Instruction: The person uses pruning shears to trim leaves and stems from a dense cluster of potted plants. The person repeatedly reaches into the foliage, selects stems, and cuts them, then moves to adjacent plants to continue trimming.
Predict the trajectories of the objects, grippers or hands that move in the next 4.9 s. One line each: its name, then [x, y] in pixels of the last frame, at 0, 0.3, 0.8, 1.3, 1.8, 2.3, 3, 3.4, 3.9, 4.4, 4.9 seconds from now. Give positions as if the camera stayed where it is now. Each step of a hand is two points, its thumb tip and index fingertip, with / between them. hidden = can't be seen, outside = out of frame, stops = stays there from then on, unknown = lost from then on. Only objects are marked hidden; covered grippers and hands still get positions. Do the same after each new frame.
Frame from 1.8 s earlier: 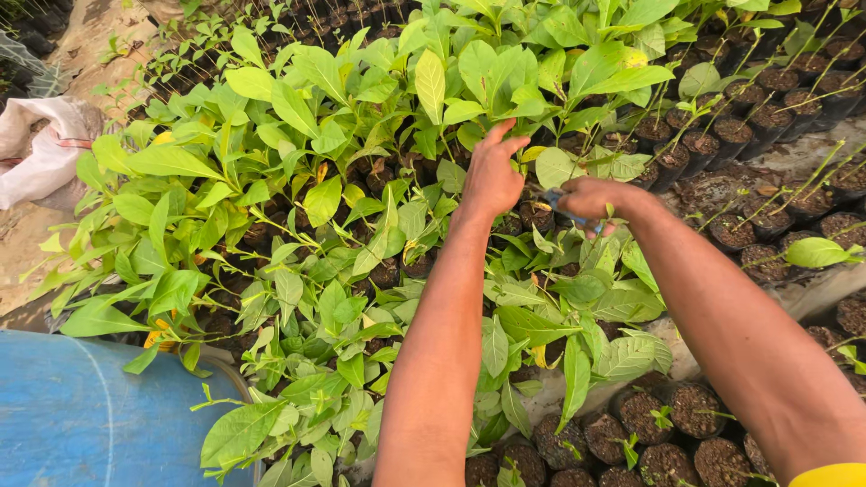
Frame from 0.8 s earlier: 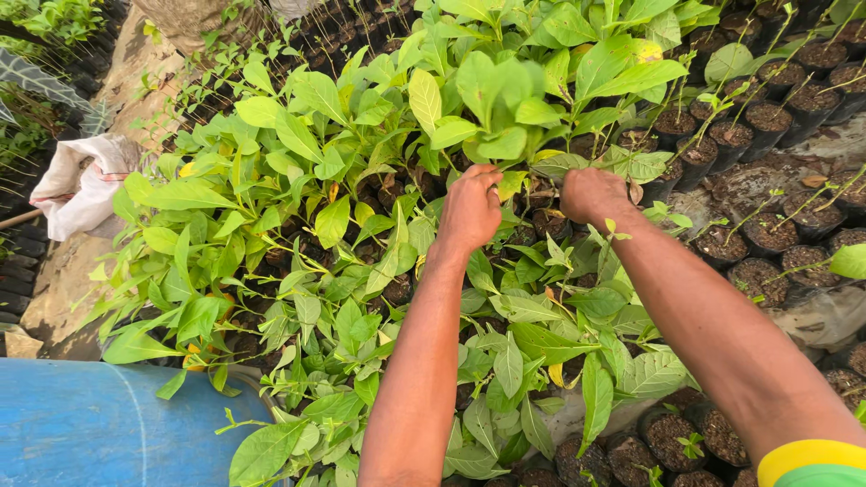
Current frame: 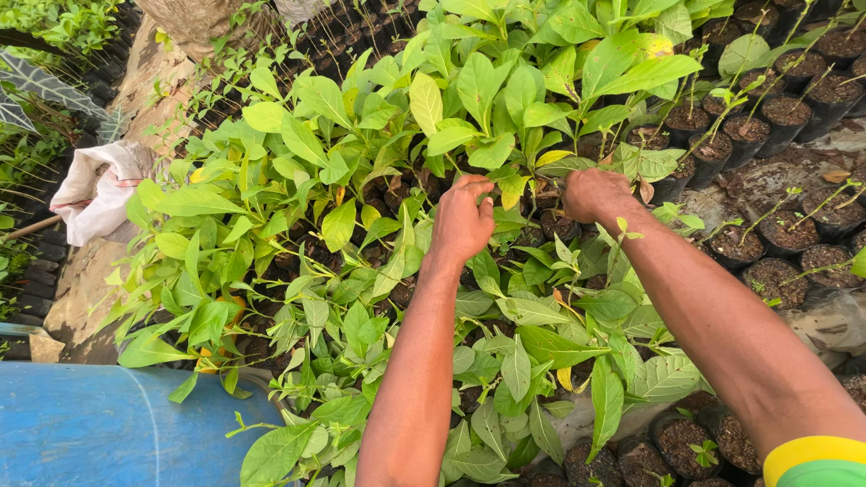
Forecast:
blue-handled pruning shears: [558, 188] [561, 192] [564, 190] [564, 193] [559, 187] [546, 189] [554, 174] [547, 174] [556, 172] [559, 164] [552, 164]
left hand: [487, 203]/[490, 187] [493, 198]/[496, 179] [496, 199]/[499, 178] [511, 197]/[519, 167] [525, 197]/[537, 148] [529, 207]/[547, 153] [479, 218]/[490, 199] [481, 227]/[486, 210] [485, 227]/[488, 207] [494, 232]/[496, 213] [499, 236]/[499, 217]
right hand: [577, 202]/[584, 197] [570, 198]/[584, 199] [570, 197]/[592, 197] [565, 199]/[590, 205] [559, 200]/[577, 194] [546, 208]/[566, 201] [556, 188]/[572, 184] [547, 186]/[565, 179] [553, 186]/[574, 179] [555, 174]/[572, 182] [548, 167]/[560, 187]

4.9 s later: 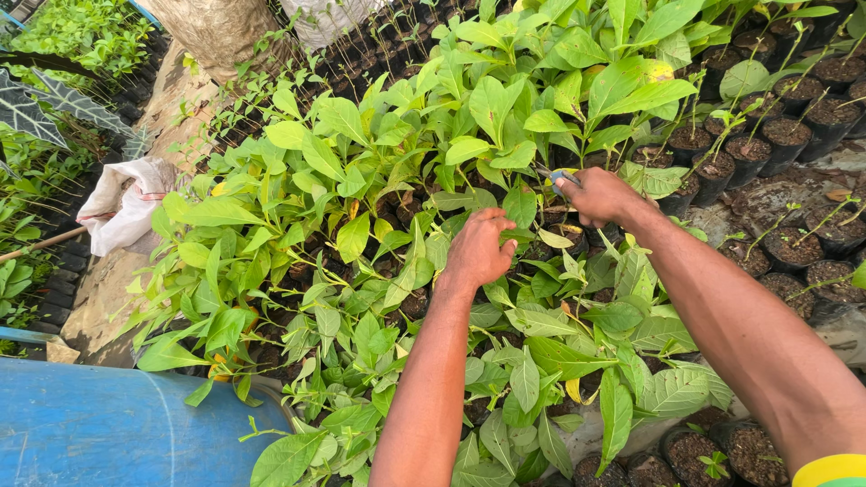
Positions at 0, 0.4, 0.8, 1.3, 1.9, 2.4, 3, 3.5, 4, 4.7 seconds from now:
blue-handled pruning shears: [562, 177] [570, 172] [564, 172] [568, 178] [572, 182] [578, 178] [575, 193] [543, 180] [540, 186] [540, 200]
left hand: [510, 246]/[510, 227] [508, 245]/[508, 225] [507, 245]/[507, 225] [506, 240]/[504, 218] [503, 243]/[501, 199] [511, 243]/[514, 210] [488, 246]/[483, 231] [502, 239]/[518, 216] [505, 225]/[489, 160] [499, 230]/[482, 195]
right hand: [558, 180]/[570, 199] [567, 181]/[589, 178] [561, 183]/[584, 176] [567, 189]/[586, 197] [573, 199]/[591, 183] [580, 198]/[616, 182] [589, 205]/[594, 198] [546, 189]/[556, 178] [556, 200]/[548, 183] [539, 206]/[553, 195]

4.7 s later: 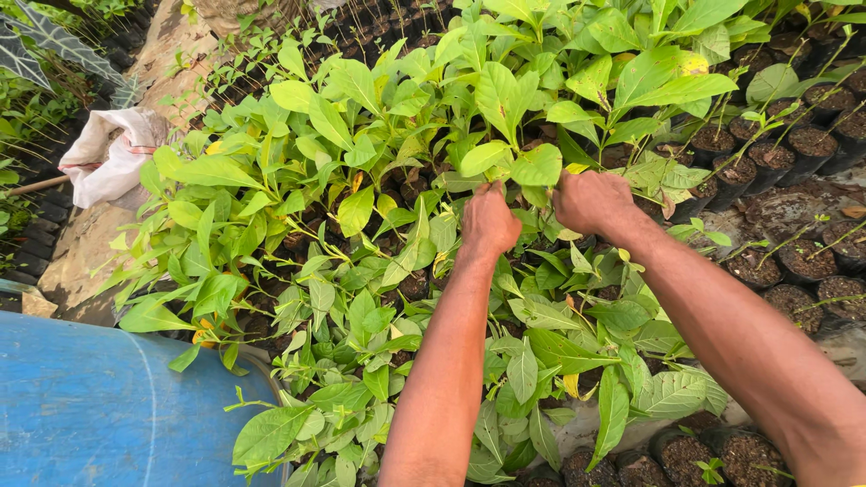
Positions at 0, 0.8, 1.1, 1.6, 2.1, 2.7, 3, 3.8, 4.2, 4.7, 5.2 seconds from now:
blue-handled pruning shears: [553, 191] [565, 165] [547, 168] [537, 170] [540, 171] [563, 156] [554, 146] [544, 148] [535, 144] [575, 180] [578, 206]
leafy green seedling: [516, 152] [512, 148] [491, 169] [493, 171] [487, 175] [500, 164] [500, 164] [500, 164] [500, 164] [500, 164] [531, 177]
left hand: [508, 219]/[492, 181] [515, 200]/[520, 166] [471, 206]/[485, 199] [471, 209]/[484, 204] [471, 212]/[485, 205] [493, 182]/[486, 188] [497, 148]/[472, 123] [487, 163]/[474, 145] [484, 164]/[475, 150] [531, 210]/[535, 164] [511, 227]/[524, 208]
right hand: [553, 197]/[567, 186] [566, 180]/[580, 170] [552, 183]/[560, 165] [546, 188]/[560, 171] [544, 185]/[559, 173] [566, 168]/[582, 165] [562, 164]/[579, 154] [545, 159]/[562, 160] [534, 151]/[547, 158] [577, 181]/[581, 198] [576, 206]/[586, 220]

